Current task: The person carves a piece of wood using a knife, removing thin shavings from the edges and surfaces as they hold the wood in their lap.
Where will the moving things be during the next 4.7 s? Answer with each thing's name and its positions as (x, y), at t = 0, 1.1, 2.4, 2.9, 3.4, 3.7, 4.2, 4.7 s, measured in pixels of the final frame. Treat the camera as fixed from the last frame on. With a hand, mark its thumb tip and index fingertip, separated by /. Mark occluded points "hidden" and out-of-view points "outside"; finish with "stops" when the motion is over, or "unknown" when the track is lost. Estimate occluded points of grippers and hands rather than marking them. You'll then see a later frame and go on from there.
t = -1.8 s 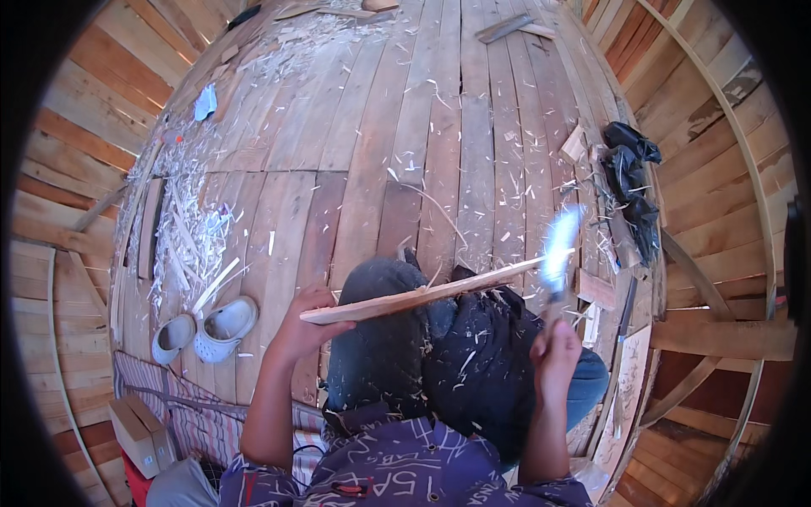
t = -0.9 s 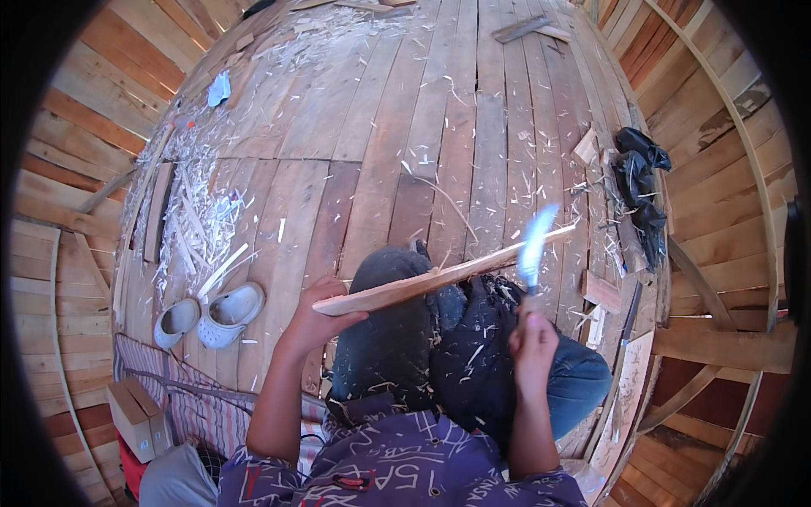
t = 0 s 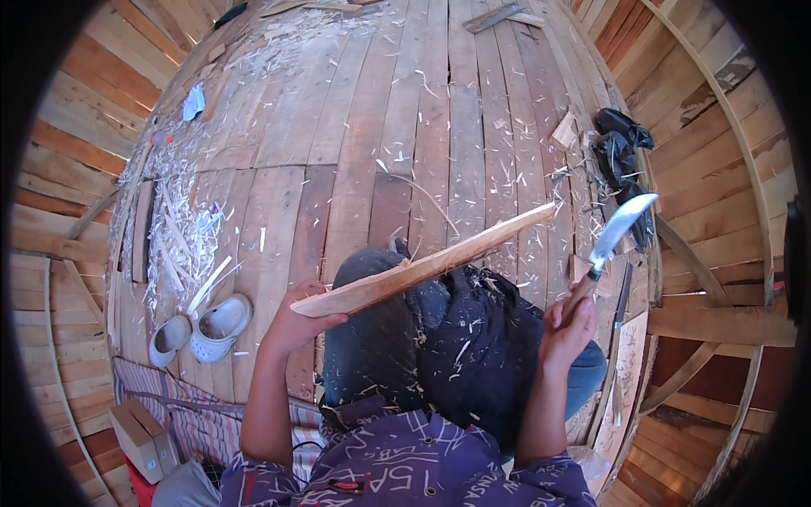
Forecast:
curved knife with wooden handle: (608, 243) (483, 267) (506, 250) (535, 256) (545, 257) (548, 258) (495, 286) (467, 264)
right hand: (587, 296)/(566, 289) (514, 301)/(496, 310) (503, 308)/(486, 316) (513, 310)/(497, 310) (540, 303)/(518, 302) (530, 312)/(509, 316) (508, 330)/(505, 329) (481, 316)/(493, 304)

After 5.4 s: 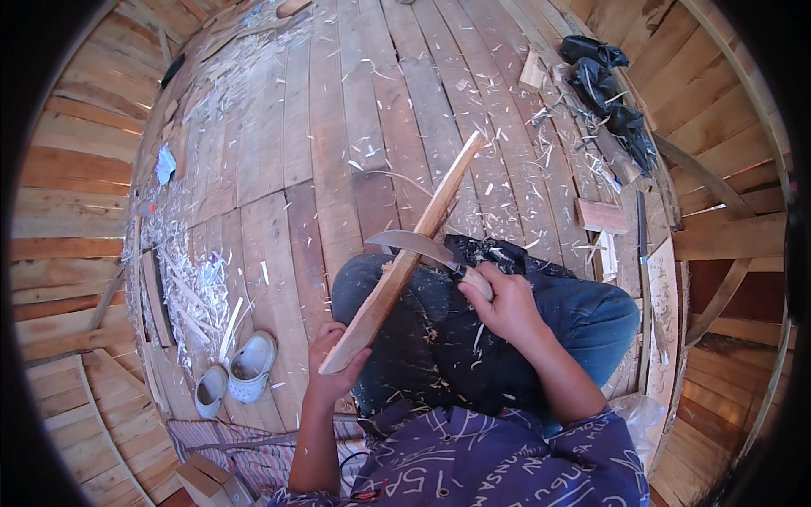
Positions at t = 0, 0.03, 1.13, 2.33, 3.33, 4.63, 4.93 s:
long wooden slat: (405, 261) (405, 262) (417, 262) (437, 278) stops
curved knife with wooden handle: (431, 250) (430, 249) (527, 177) (508, 257) (458, 293) (497, 251) (490, 248)
left hand: (369, 352)/(358, 343) (369, 351)/(359, 342) (368, 347)/(357, 341) (363, 343)/(349, 338) (367, 341)/(351, 336) stops
right hand: (462, 289)/(475, 280) (463, 285)/(477, 276) (544, 204)/(549, 222) (547, 297)/(533, 303) (510, 322)/(499, 324) (539, 283)/(523, 292) (526, 291)/(514, 305)

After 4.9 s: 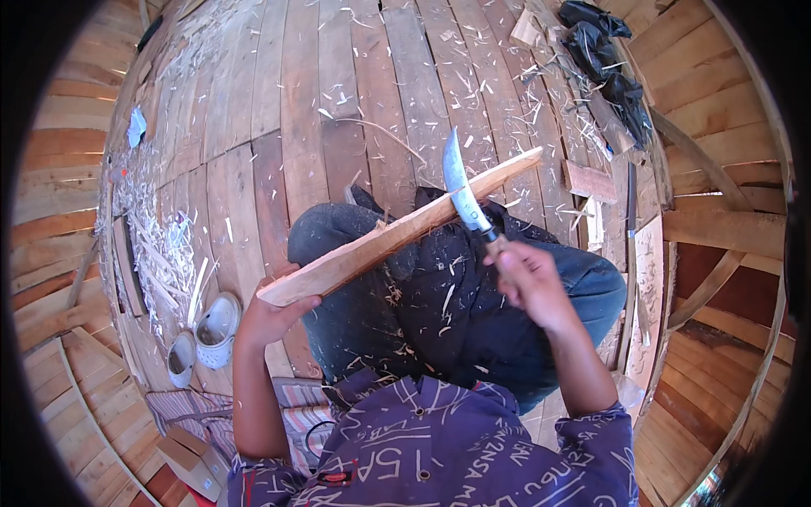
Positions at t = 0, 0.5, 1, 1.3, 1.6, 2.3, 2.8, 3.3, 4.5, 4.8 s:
curved knife with wooden handle: (465, 200) (429, 228) (463, 213) (468, 206) (499, 178) (475, 204) (498, 180) (534, 170) (515, 173) (547, 169)
left hand: (319, 300)/(308, 289) (320, 299)/(309, 283) (317, 299)/(308, 271) stops
right hand: (504, 251)/(490, 267) (487, 266)/(475, 274) (511, 252)/(495, 262) (516, 242)/(497, 253) (512, 239)/(494, 250) (498, 254)/(485, 266) (500, 245)/(485, 257) (521, 241)/(501, 247) (528, 233)/(509, 243) (534, 231)/(514, 235)

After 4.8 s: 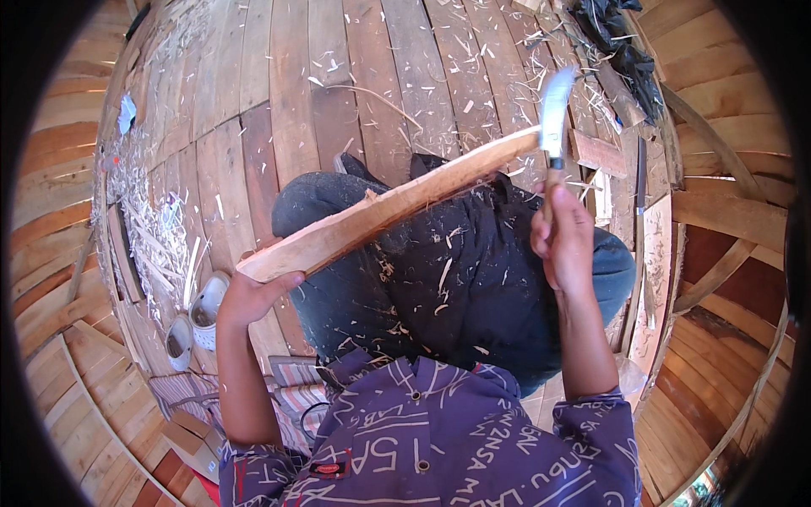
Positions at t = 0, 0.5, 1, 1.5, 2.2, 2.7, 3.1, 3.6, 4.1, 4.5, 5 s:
curved knife with wooden handle: (553, 137) (548, 141) (474, 192) (443, 194) (537, 150) (523, 148) (471, 175) (478, 165) (488, 171) (485, 202) (447, 218)
right hand: (538, 204)/(516, 208) (517, 222)/(502, 239) (533, 220)/(506, 249) (514, 216)/(486, 239) (532, 211)/(510, 223) (517, 215)/(494, 224) (502, 225)/(487, 237) (505, 221)/(479, 229) (524, 224)/(499, 239) (540, 240)/(518, 251) (519, 250)/(498, 255)

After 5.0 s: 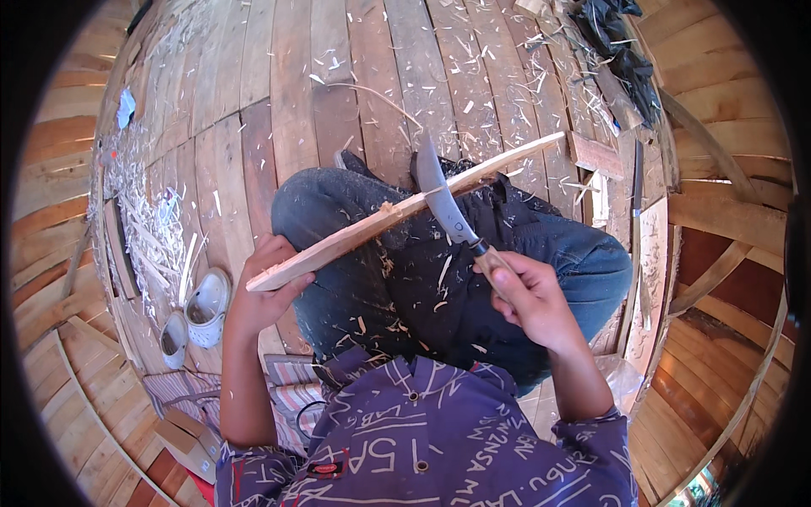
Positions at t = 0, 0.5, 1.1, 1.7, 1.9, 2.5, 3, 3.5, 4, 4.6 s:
curved knife with wooden handle: (447, 213) (443, 210) (437, 213) (520, 174) (511, 173) (494, 186) (462, 200) (458, 204) (417, 218) (532, 167)
right hand: (520, 246)/(498, 251) (504, 252)/(476, 269) (498, 254)/(473, 279) (532, 236)/(496, 252) (538, 235)/(501, 251) (534, 240)/(496, 263) (523, 236)/(485, 260) (526, 238)/(489, 255) (491, 247)/(457, 272) (516, 230)/(475, 253)

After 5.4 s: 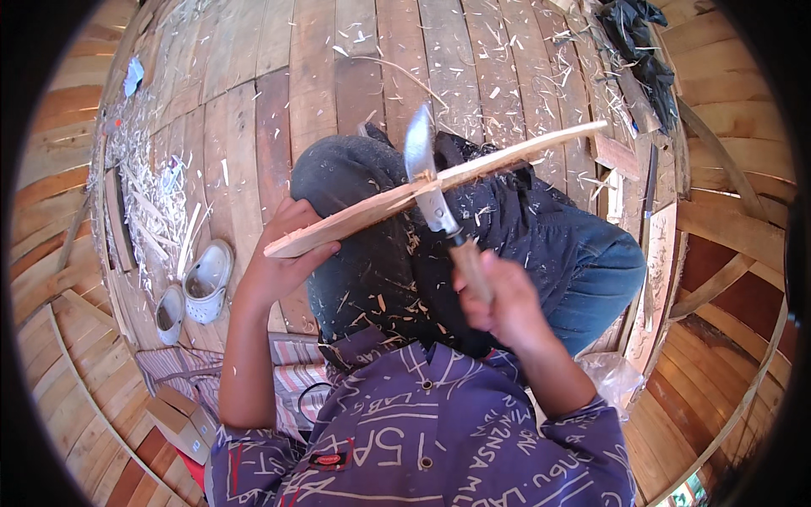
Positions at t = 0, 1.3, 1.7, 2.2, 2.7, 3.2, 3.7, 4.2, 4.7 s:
long wooden slat: (428, 188) (440, 200) (441, 199) (440, 202) (441, 201) (439, 200) (438, 198) (446, 192) (458, 206)
curved knife with wooden handle: (432, 200) (446, 216) (462, 208) (455, 217) (468, 209) (536, 186) (554, 184) (659, 177) (460, 255)
left hand: (338, 249)/(319, 238) (336, 254)/(337, 234) (336, 250)/(339, 234) (336, 250)/(341, 232) (336, 251)/(341, 234) (340, 249)/(342, 232) (339, 249)/(339, 233) (337, 252)/(335, 233) (333, 260)/(333, 239)
right hand: (539, 220)/(496, 243) (478, 288)/(461, 281) (520, 255)/(497, 257) (497, 271)/(484, 269) (513, 266)/(490, 273) (521, 268)/(503, 267) (519, 259)/(490, 266) (637, 237)/(616, 227) (541, 282)/(529, 279)

